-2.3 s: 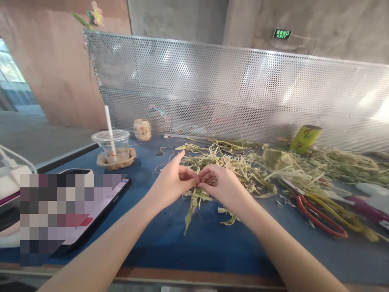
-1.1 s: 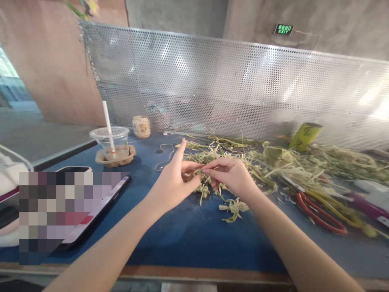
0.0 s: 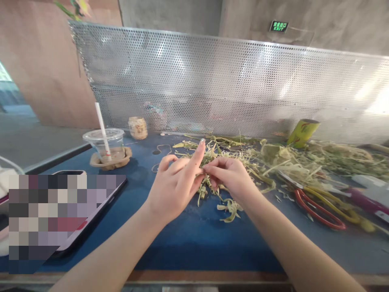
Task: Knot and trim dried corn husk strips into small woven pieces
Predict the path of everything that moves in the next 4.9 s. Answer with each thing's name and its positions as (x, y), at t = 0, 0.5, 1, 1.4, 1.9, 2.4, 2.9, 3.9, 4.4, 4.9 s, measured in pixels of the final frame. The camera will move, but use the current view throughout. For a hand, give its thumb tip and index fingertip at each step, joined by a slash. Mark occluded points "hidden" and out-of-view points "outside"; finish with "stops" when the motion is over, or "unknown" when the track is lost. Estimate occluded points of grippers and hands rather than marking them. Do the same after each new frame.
left hand: (201, 175)/(205, 144) (199, 173)/(205, 149) (199, 174)/(176, 127) (199, 177)/(164, 124) (201, 176)/(177, 132) (200, 177)/(160, 126) (197, 175)/(158, 122) (203, 179)/(153, 122) (203, 179)/(165, 122) (205, 176)/(185, 132)
right hand: (204, 167)/(207, 172) (204, 165)/(205, 170) (210, 171)/(206, 173) (214, 176)/(207, 174) (211, 172)/(208, 174) (213, 173)/(207, 170) (214, 178)/(208, 178) (220, 178)/(216, 179) (221, 182)/(213, 178) (221, 175)/(211, 176)

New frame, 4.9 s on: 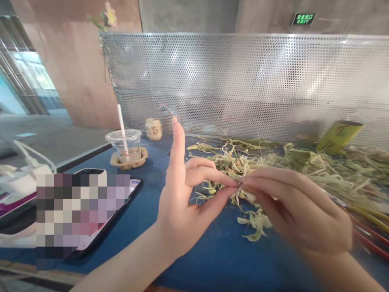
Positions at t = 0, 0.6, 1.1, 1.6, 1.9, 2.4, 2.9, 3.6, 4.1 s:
knotted corn husk strip: (239, 185) (232, 185) (236, 184) (240, 194) (237, 187) (235, 184) (237, 189) (229, 183) (227, 179)
left hand: (235, 187)/(215, 133) (226, 189)/(186, 127) (228, 187)/(185, 120) (230, 193)/(164, 122) (236, 197)/(160, 123) (229, 193)/(179, 129) (233, 196)/(192, 130) (224, 183)/(171, 123) (221, 182)/(197, 130)
right hand: (253, 186)/(241, 187) (241, 179)/(242, 184) (237, 181)/(242, 186) (239, 181)/(246, 187) (243, 179)/(247, 186) (240, 177)/(242, 180) stops

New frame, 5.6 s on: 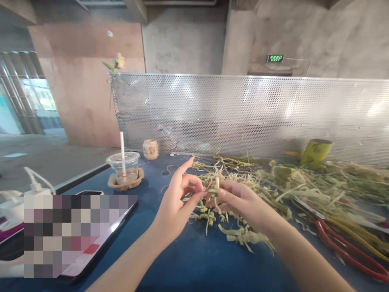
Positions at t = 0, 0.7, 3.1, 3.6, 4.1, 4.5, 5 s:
red and yellow handled scissors: (343, 239) (343, 239) (339, 234) (335, 243) (328, 255) (319, 272) (278, 239)
knotted corn husk strip: (212, 190) (209, 188) (206, 206) (204, 202) (206, 200) (206, 198) (211, 201)
left hand: (202, 190)/(192, 158) (207, 191)/(183, 160) (204, 199)/(209, 169) (203, 197)/(197, 165) (204, 197)/(200, 169) (202, 194)/(202, 169) (203, 196)/(205, 166)
right hand: (216, 189)/(210, 190) (220, 193)/(214, 191) (352, 242)/(344, 238) unknown

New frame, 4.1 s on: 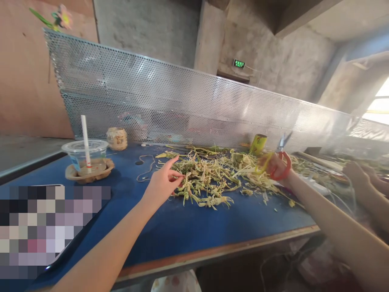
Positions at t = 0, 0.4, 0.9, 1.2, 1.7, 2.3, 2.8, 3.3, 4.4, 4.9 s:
red and yellow handled scissors: (256, 200) (250, 206) (232, 195) (232, 194) (232, 187) (230, 183) (225, 184) (224, 185) (222, 186) (223, 188)
knotted corn husk strip: (184, 180) (184, 178) (188, 179) (190, 178) (190, 181) (193, 181) (194, 180) (193, 181) (194, 184) (196, 185)
left hand: (182, 177)/(178, 155) (180, 175)/(180, 155) (182, 176)/(183, 152) (183, 177)/(187, 154) (183, 178)/(195, 159) (187, 179)/(197, 165) (189, 180)/(199, 165) (190, 180)/(194, 160) (191, 183)/(200, 162) (192, 185)/(205, 166)

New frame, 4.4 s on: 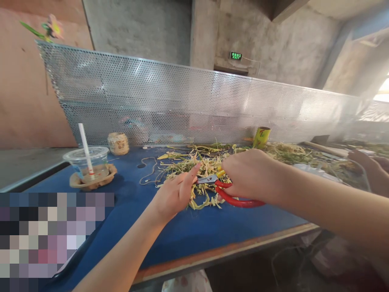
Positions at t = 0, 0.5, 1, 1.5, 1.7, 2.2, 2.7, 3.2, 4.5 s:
red and yellow handled scissors: (225, 185) (226, 186) (228, 186) (225, 188) (225, 190) (225, 193) (226, 194) (250, 191) (231, 225)
knotted corn husk strip: (195, 185) (197, 186) (199, 186) (197, 187) (197, 188) (197, 189) (200, 191) (188, 189) (191, 187)
curved green husk strip: hidden hidden hidden hidden hidden hidden hidden (194, 214) (203, 206)
left hand: (193, 183)/(199, 162) (194, 185)/(205, 166) (192, 184)/(202, 175) (191, 184)/(201, 176) (194, 186)/(201, 181) (193, 186)/(201, 184) (195, 189)/(202, 189) (185, 178)/(188, 166) (188, 178)/(184, 158)
right hand: (230, 183)/(237, 182) (233, 184)/(239, 183) (233, 186)/(240, 186) (231, 186)/(238, 187) (233, 188)/(239, 188) (232, 191)/(241, 194) (230, 193)/(241, 194) (232, 190)/(241, 208) (218, 196)/(215, 247)

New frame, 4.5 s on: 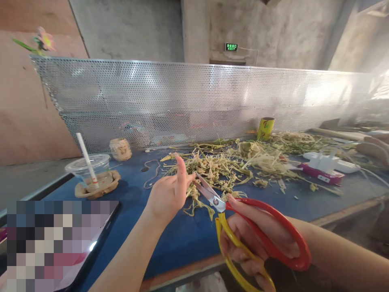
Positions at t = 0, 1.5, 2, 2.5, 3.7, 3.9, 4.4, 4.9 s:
red and yellow handled scissors: (240, 225) (292, 214) (291, 211) (291, 208) (223, 155) (222, 155) (222, 158) (233, 149)
knotted corn husk strip: (194, 188) hidden hidden hidden (206, 159) (205, 160) (198, 139) (212, 125)
curved green husk strip: (208, 209) (206, 203) (206, 203) (185, 205) (217, 216) stops
left hand: (191, 179)/(182, 158) (214, 170)/(201, 137) (274, 164)/(268, 137) (180, 190)/(154, 169) (212, 165)/(183, 151) (206, 163)/(185, 155) (201, 140)/(176, 135) (217, 125)/(190, 113)
right hand: (224, 195)/(225, 251) (281, 193)/(271, 218) unknown

